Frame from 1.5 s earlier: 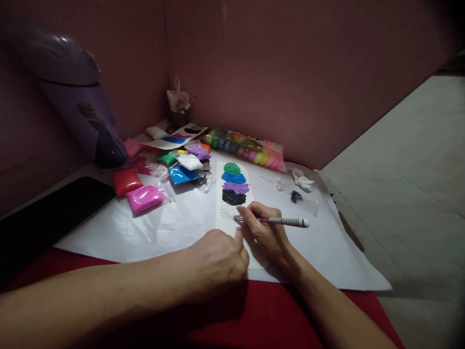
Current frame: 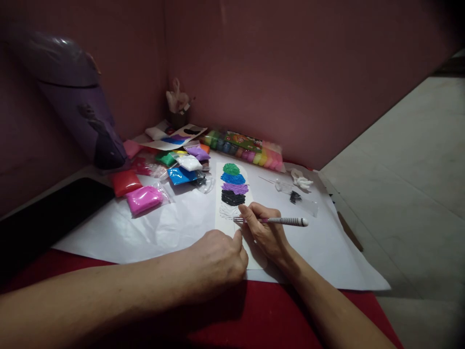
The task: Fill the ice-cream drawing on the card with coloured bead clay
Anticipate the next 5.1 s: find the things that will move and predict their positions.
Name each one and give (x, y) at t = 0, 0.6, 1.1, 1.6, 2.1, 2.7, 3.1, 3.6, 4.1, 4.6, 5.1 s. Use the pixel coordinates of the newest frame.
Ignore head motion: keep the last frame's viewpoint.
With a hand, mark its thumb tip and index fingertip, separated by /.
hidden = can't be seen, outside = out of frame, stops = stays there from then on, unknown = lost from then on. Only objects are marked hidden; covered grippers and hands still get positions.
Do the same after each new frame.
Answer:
right hand: (241, 205)/(252, 226) (241, 204)/(251, 224) (247, 201)/(251, 221) (244, 204)/(252, 224) (244, 203)/(253, 224) (243, 203)/(249, 223) (240, 206)/(247, 225) (238, 206)/(248, 225) (238, 206)/(245, 224) (234, 207)/(241, 225) (230, 210)/(236, 223)

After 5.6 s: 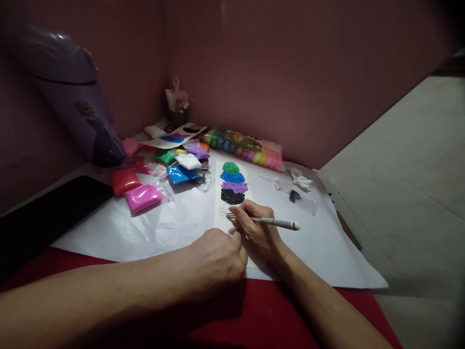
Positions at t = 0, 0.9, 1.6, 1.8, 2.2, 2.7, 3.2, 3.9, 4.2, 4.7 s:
metal fork with striped handle: (263, 220) (281, 218) (287, 201) (282, 200) (275, 195) (278, 194) (287, 192) (280, 184) (276, 184) (265, 195)
left hand: (230, 258)/(236, 253) (232, 259)/(239, 253) (247, 256)/(243, 251) (250, 257)/(243, 250) (246, 256)/(243, 247) (245, 261)/(248, 245) (255, 255)/(250, 245) (263, 257)/(248, 246) (262, 255)/(249, 247) (262, 253)/(249, 247)
right hand: (231, 207)/(238, 222) (252, 194)/(255, 190) (259, 190)/(260, 202) (254, 193)/(255, 197) (254, 195)/(256, 206) (260, 190)/(257, 205) (271, 183)/(264, 195) (269, 178)/(262, 190) (261, 181)/(255, 196) (245, 195)/(246, 207)

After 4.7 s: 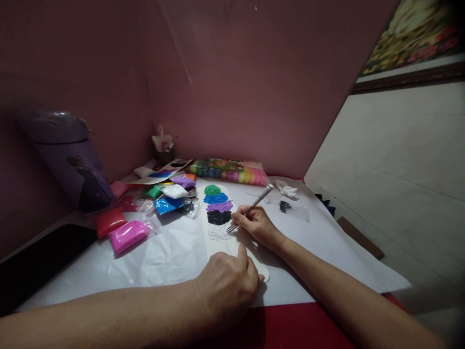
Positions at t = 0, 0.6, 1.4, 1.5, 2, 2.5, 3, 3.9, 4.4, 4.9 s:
right hand: (231, 213)/(236, 226) (230, 212)/(234, 227) (228, 213)/(232, 228) (227, 213)/(233, 228) (228, 213)/(232, 227) (228, 214)/(233, 229) (230, 213)/(236, 229) (238, 205)/(241, 224) stops

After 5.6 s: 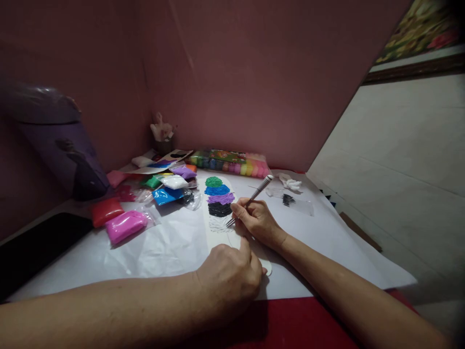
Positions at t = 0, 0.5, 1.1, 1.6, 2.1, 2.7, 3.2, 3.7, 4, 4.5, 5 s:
metal fork with striped handle: (249, 202) (247, 201) (252, 197) (255, 195) (261, 193) (254, 196) stops
right hand: (231, 204)/(236, 220) (231, 204)/(236, 220) (237, 197)/(241, 216) (243, 193)/(245, 212) (245, 190)/(245, 208) (235, 197)/(239, 211) stops

